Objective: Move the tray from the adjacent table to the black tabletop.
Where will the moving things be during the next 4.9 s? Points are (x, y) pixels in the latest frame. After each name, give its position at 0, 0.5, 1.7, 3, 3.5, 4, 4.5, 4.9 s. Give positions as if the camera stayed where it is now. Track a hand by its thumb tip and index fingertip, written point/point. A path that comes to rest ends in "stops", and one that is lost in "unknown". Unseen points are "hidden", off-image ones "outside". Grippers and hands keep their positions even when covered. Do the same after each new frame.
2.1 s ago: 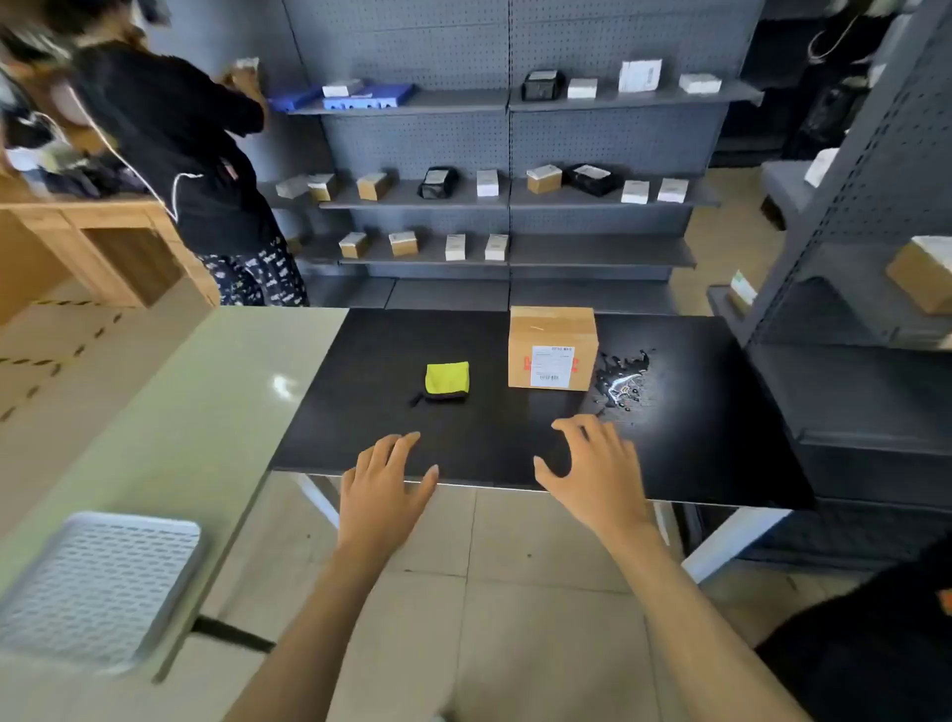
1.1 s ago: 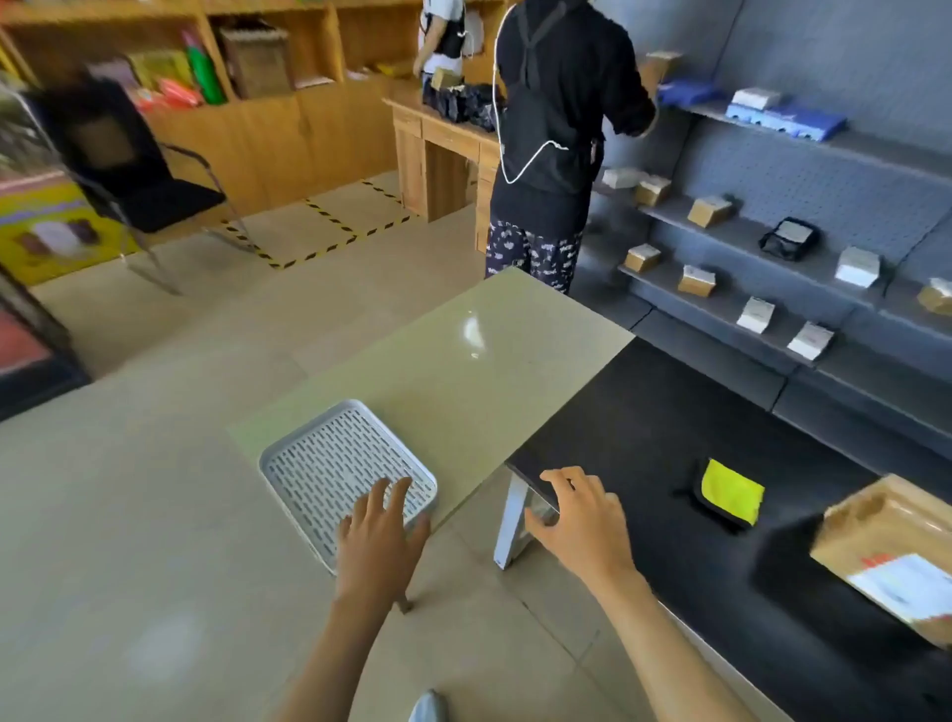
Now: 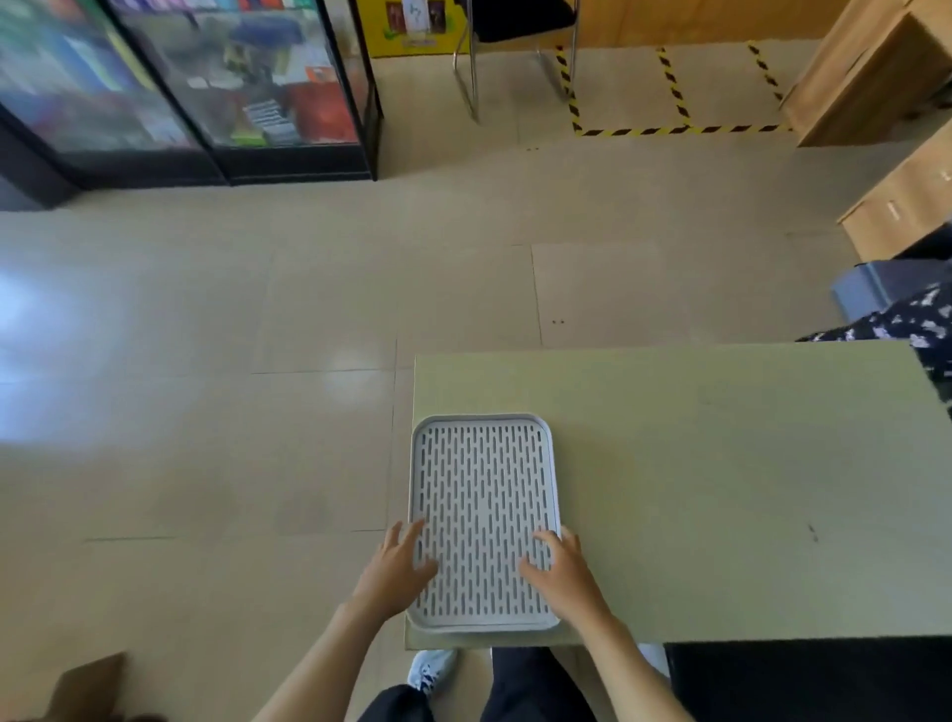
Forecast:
white slotted plastic tray: (483, 518) (484, 524) outside hidden hidden hidden outside outside
left hand: (438, 558)/(424, 516) (453, 555)/(442, 533) outside unknown
right hand: (515, 558)/(529, 532) (525, 563)/(528, 548) outside unknown

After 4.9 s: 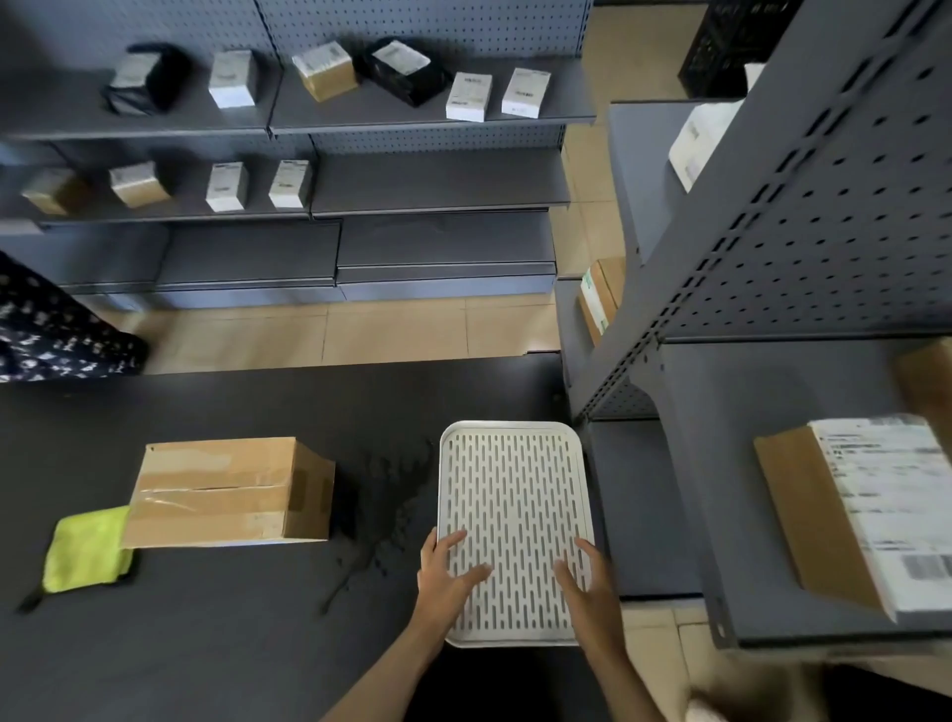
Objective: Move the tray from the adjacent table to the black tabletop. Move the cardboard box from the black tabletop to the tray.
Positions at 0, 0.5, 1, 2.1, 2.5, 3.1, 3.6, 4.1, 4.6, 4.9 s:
brown cardboard box with white label: (229, 491) (229, 491) (229, 491) (258, 487) (262, 487) (308, 463) (470, 458) (533, 462) stops
left hand: (493, 566)/(468, 534) (482, 566)/(467, 543) (420, 595)/(406, 553) (120, 554)/(121, 503) (143, 558)/(144, 492) (186, 518)/(162, 450) (381, 511)/(364, 443) (485, 531)/(466, 453) (490, 528)/(464, 458) (480, 530)/(456, 461)
right hand: (556, 563)/(570, 540) (553, 571)/(570, 543) (501, 570)/(506, 538) (229, 534)/(250, 492) (227, 542)/(281, 487) (281, 518)/(337, 469) (493, 511)/(531, 469) (577, 495)/(610, 461) (583, 496)/(611, 454) (575, 498)/(608, 453)

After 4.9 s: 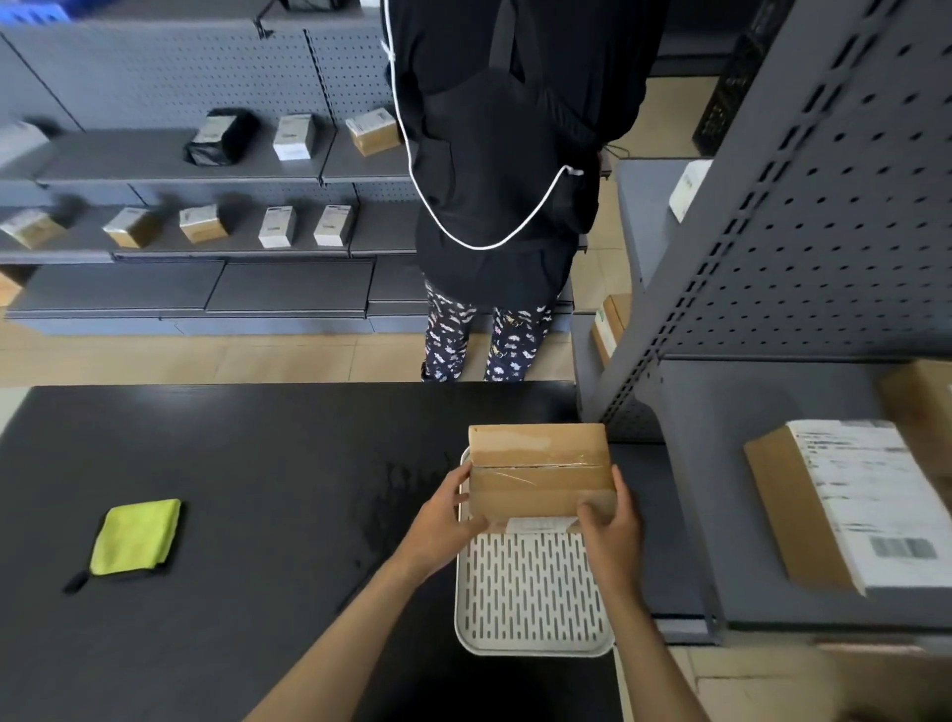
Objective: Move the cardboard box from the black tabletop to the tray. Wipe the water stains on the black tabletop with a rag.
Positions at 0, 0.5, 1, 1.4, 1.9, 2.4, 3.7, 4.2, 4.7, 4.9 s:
yellow-green rag with black trim: (135, 537) (135, 537) (135, 537) (135, 537) (135, 537) (135, 536) (323, 519) (433, 393) (452, 425) (447, 438)
left hand: (493, 526)/(473, 463) (477, 516)/(464, 465) (352, 566)/(359, 533) (241, 593)/(250, 564) (126, 595)/(139, 567) (134, 561)/(125, 544) (285, 497)/(298, 498) (293, 502)/(306, 451) (290, 499)/(303, 448) (286, 500)/(302, 448)
right hand: (582, 503)/(614, 463) (580, 508)/(606, 468) (451, 523)/(448, 503) (305, 570)/(306, 546) (172, 613)/(182, 598) (184, 610)/(194, 599) (326, 534)/(334, 520) (437, 411)/(449, 388) (451, 447)/(459, 425) (446, 464)/(453, 440)

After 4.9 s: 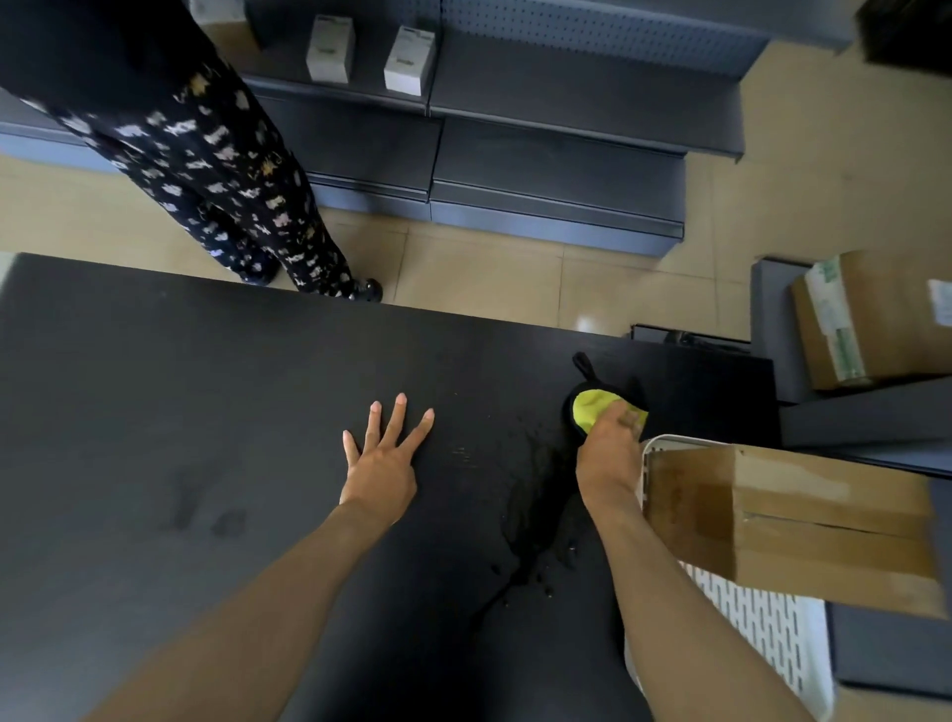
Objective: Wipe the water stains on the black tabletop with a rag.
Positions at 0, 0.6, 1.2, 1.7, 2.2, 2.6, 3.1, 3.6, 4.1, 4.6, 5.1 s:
yellow-green rag with black trim: (605, 414) (523, 577) (552, 456) (496, 547) (474, 509) (484, 399) (416, 629) (415, 379) (363, 573) (357, 457) (355, 408)
left hand: (397, 469)/(422, 406) (391, 469)/(424, 411) (354, 489)/(404, 433) (360, 485)/(405, 438) (318, 535)/(361, 474) (318, 532)/(363, 476) (277, 544)/(322, 483) (286, 548)/(326, 481) (246, 537)/(274, 473) (237, 559)/(273, 476) (232, 565)/(273, 477)
right hand: (606, 450)/(617, 419) (523, 627)/(521, 559) (549, 489)/(550, 452) (481, 572)/(482, 533) (481, 536)/(471, 508) (483, 425)/(481, 404) (415, 660)/(402, 623) (416, 404)/(409, 379) (365, 606)/(355, 567) (366, 484)/(349, 453) (364, 436)/(348, 408)

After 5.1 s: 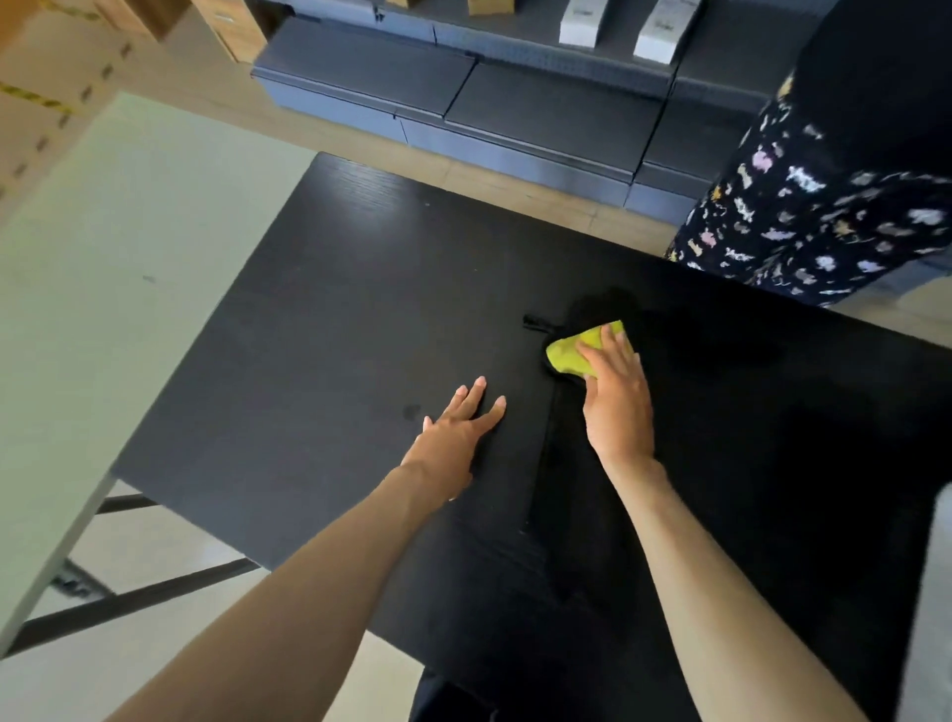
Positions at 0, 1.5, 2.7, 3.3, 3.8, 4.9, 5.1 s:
yellow-green rag with black trim: (588, 351) (768, 701) (475, 435) (677, 510) (820, 583) (599, 417) (527, 393)
left hand: (447, 468)/(500, 396) (453, 465)/(495, 402) (429, 382)/(461, 363) (547, 372)/(549, 342) (552, 375)/(550, 342) (454, 364)/(484, 317) (422, 363)/(446, 315)
right hand: (592, 382)/(582, 348) outside/(770, 702) (481, 465)/(474, 433) (677, 547)/(679, 505) (817, 631)/(830, 590) (585, 439)/(583, 403) (513, 414)/(514, 379)

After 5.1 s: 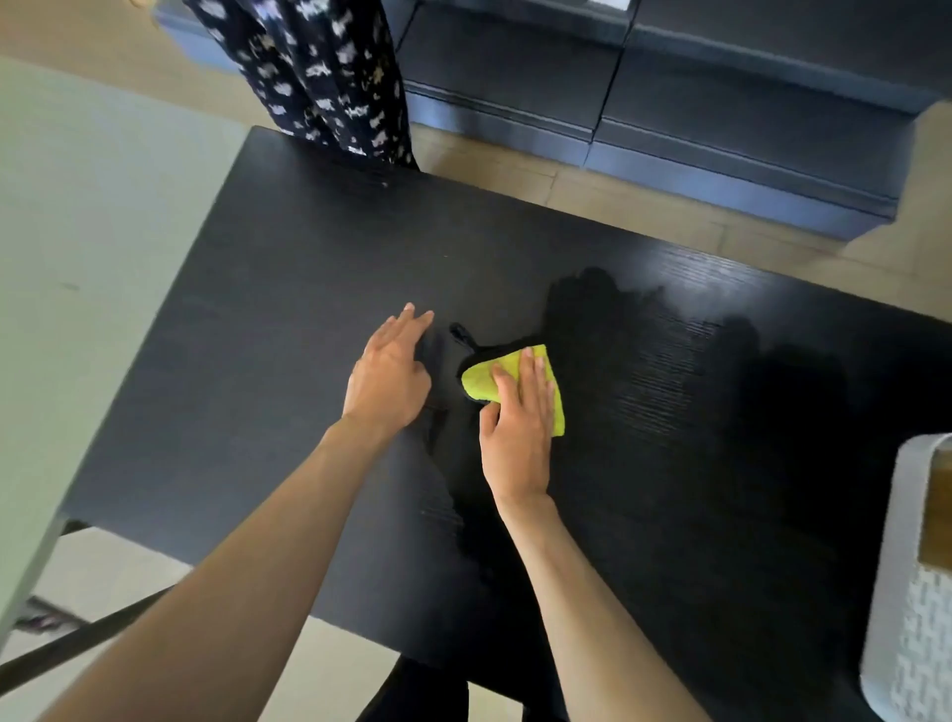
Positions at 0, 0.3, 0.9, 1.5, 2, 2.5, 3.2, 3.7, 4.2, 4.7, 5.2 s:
yellow-green rag with black trim: (513, 384) (484, 341) (675, 401) (829, 449) (862, 390) (672, 324) (462, 348) (427, 510) (457, 397) (470, 550) (514, 698)
left hand: (402, 364)/(422, 310) (389, 363)/(407, 307) (547, 348)/(544, 306) (611, 362)/(616, 309) (600, 398)/(607, 345) (505, 392)/(504, 342) (355, 427)/(358, 379) (341, 472)/(349, 427) (326, 505)/(333, 455) (321, 563)/(331, 511) (324, 654)/(342, 595)
right hand: (501, 407)/(499, 371) (476, 366)/(471, 332) (660, 420)/(661, 392) (818, 469)/(826, 435) (840, 408)/(849, 382) (657, 344)/(660, 313) (460, 373)/(441, 356) (435, 542)/(403, 510) (466, 428)/(442, 386) (472, 579)/(447, 542) outside/(507, 705)

